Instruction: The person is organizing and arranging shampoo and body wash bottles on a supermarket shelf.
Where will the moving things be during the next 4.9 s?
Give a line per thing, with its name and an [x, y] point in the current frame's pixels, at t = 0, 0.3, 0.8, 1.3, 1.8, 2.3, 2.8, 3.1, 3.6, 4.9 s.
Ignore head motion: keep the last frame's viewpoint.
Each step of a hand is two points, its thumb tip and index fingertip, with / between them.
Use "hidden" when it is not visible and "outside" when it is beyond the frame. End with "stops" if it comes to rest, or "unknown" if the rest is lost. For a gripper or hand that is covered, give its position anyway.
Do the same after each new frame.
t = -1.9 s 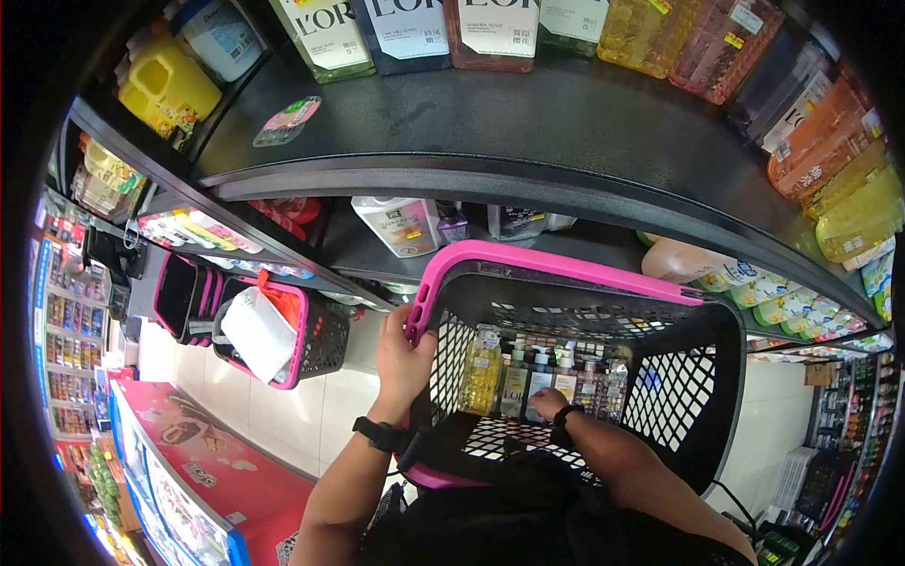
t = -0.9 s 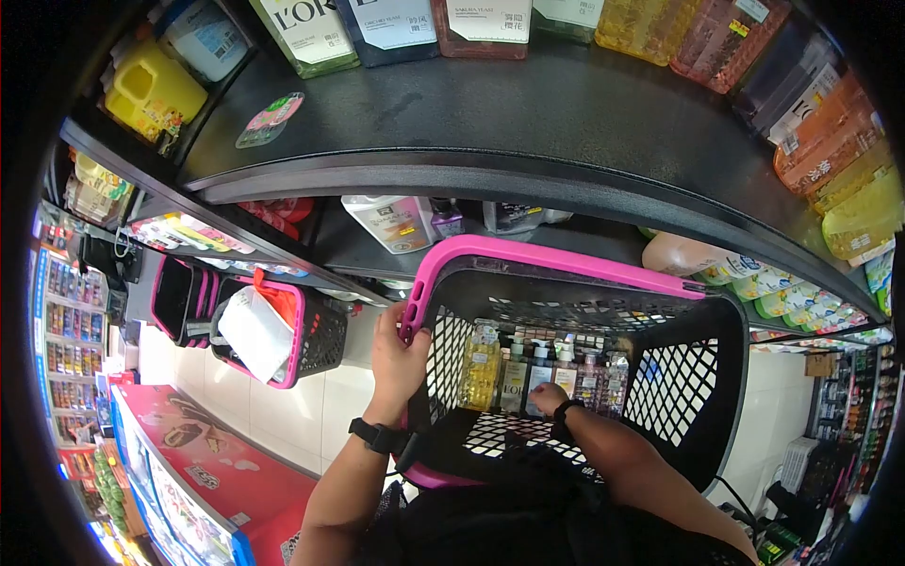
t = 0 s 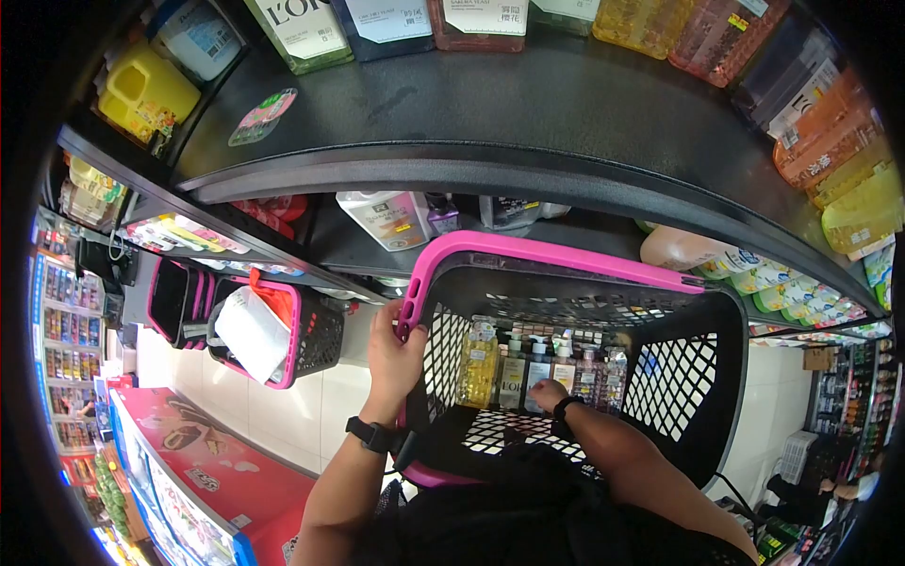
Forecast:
right hand: [528, 391]/[532, 393] [527, 393]/[531, 395] [526, 392]/[530, 395] [525, 390]/[530, 392] [549, 368]/[558, 357] [559, 347]/[569, 337] [554, 337]/[565, 327] [555, 339]/[560, 329] [556, 343]/[558, 335] [541, 348]/[539, 335]

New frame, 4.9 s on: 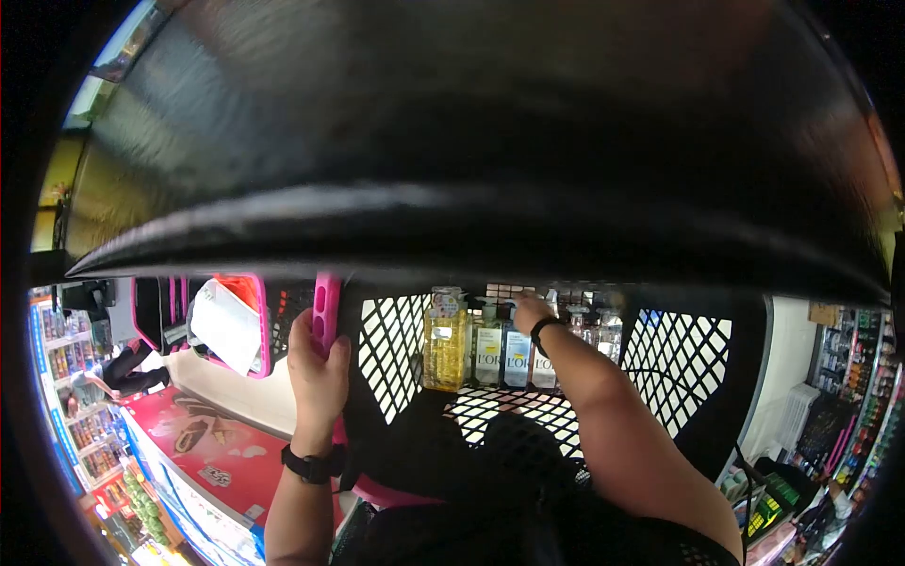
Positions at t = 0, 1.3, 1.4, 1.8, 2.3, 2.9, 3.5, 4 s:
yellow translucent pump bottle: [445, 344] [445, 344] [445, 344] [442, 353] [433, 381] [420, 492] outside hidden
left hand: [339, 342]/[324, 320] [337, 338]/[316, 313] [338, 338]/[316, 310] [336, 337]/[318, 311] [333, 337]/[320, 316] [414, 500]/[383, 428] outside unknown
right hand: [522, 312]/[520, 296] [534, 329]/[541, 319] [507, 330]/[512, 315] [437, 334]/[453, 318] [430, 384]/[431, 359] [423, 526]/[409, 446] [539, 521]/[545, 477] [598, 419]/[589, 410]

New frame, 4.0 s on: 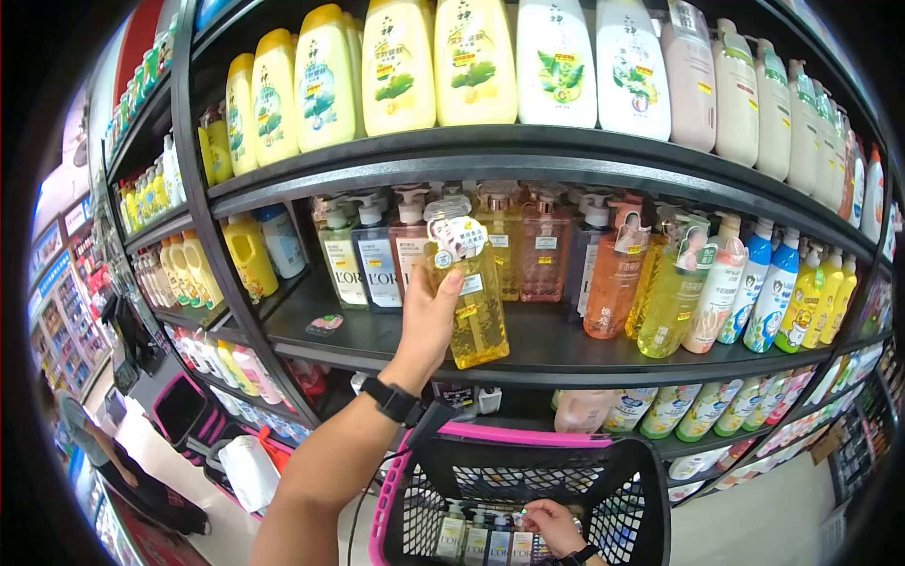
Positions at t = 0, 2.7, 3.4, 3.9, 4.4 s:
yellow translucent pump bottle: [470, 290] [494, 254] stops

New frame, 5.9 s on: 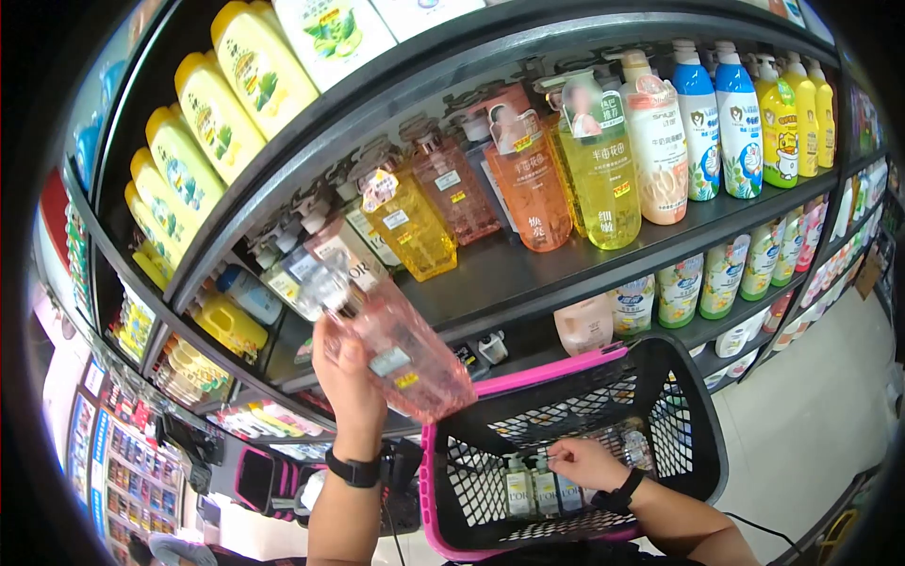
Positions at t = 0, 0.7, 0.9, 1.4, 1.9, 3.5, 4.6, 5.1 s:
pink translucent pump bottle: [396, 347] [454, 215] [458, 212] [453, 200] [462, 207] stops
pink translucent pump bottle: [638, 447] [638, 447] [638, 447] [638, 447] [638, 447] [633, 454] [578, 422] [504, 375]
left hand: [350, 338]/[346, 301] [454, 205]/[405, 172] [452, 217]/[405, 172] [491, 243]/[485, 211] [482, 291]/[477, 271] [399, 306]/[388, 309] unknown
right hand: [550, 466]/[552, 457] [545, 484]/[545, 477] [544, 487]/[545, 480] [546, 489]/[546, 483] [553, 483]/[555, 476] [621, 467]/[642, 440] unknown

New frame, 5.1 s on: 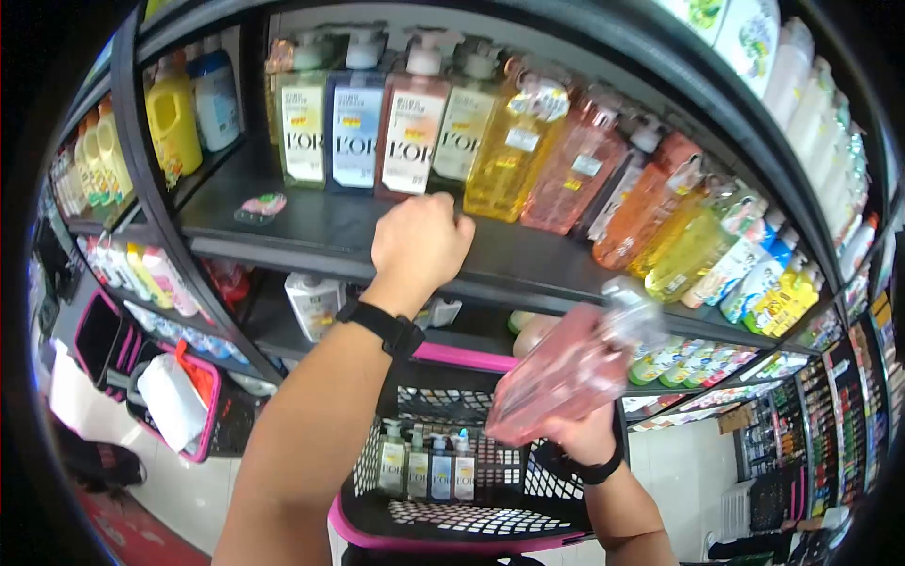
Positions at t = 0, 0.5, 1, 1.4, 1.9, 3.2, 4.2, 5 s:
pink translucent pump bottle: [568, 371] [596, 208] [591, 187] stops
pink L'Oreal pump bottle: [464, 471] [464, 471] [464, 471] [464, 471] [464, 471] [464, 471] [460, 477] [435, 448]
left hand: [460, 221]/[441, 226] [458, 219]/[444, 223] [457, 223]/[446, 225] [457, 227]/[446, 229] [450, 226]/[443, 224] [465, 259]/[445, 247] [482, 256]/[457, 246] [464, 249]/[447, 249]
right hand: [540, 427]/[557, 348] [567, 205]/[637, 198] [548, 211]/[630, 199] [543, 226]/[619, 204] [534, 259]/[587, 235] [459, 460]/[468, 451] [452, 476]/[461, 461] [444, 463]/[462, 427]

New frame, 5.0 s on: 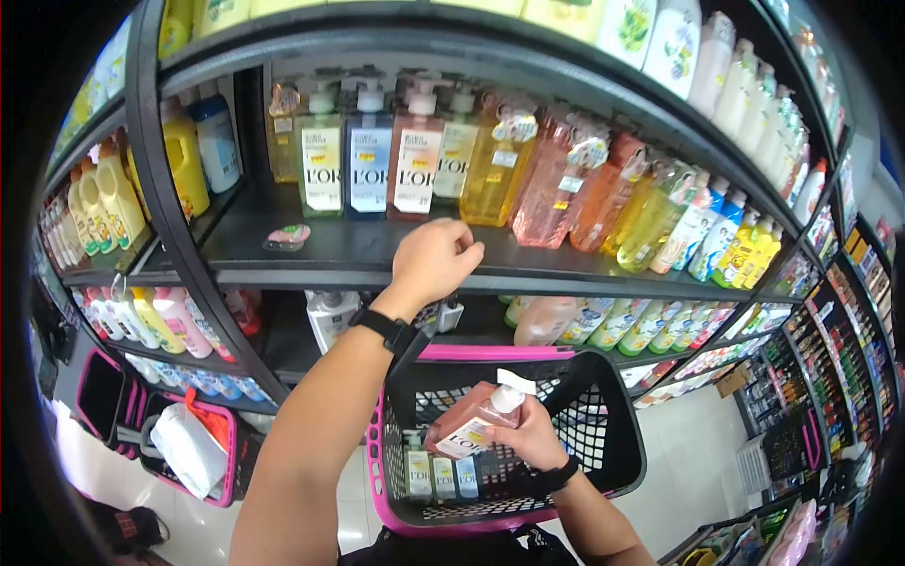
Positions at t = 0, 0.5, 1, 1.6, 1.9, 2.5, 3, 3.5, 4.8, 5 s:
pink L'Oreal pump bottle: [474, 420] [488, 407] [447, 203] [428, 172] [431, 171] [434, 170] [436, 156] [414, 159] stops
left hand: [476, 248]/[461, 250] [489, 430]/[483, 375] [457, 226]/[429, 181] [421, 194]/[393, 146] [424, 216]/[394, 164] [428, 228]/[446, 185] [444, 228]/[455, 204] [435, 230]/[430, 210] [422, 232]/[410, 231] [419, 229]/[405, 233]
right hand: [485, 429]/[493, 397] [500, 408]/[513, 369] [506, 398]/[503, 385] [505, 432]/[495, 429] [489, 445]/[484, 438] [488, 440]/[485, 443] [493, 448]/[489, 451] [484, 446]/[484, 448] [465, 451]/[466, 453] [463, 455]/[466, 460]

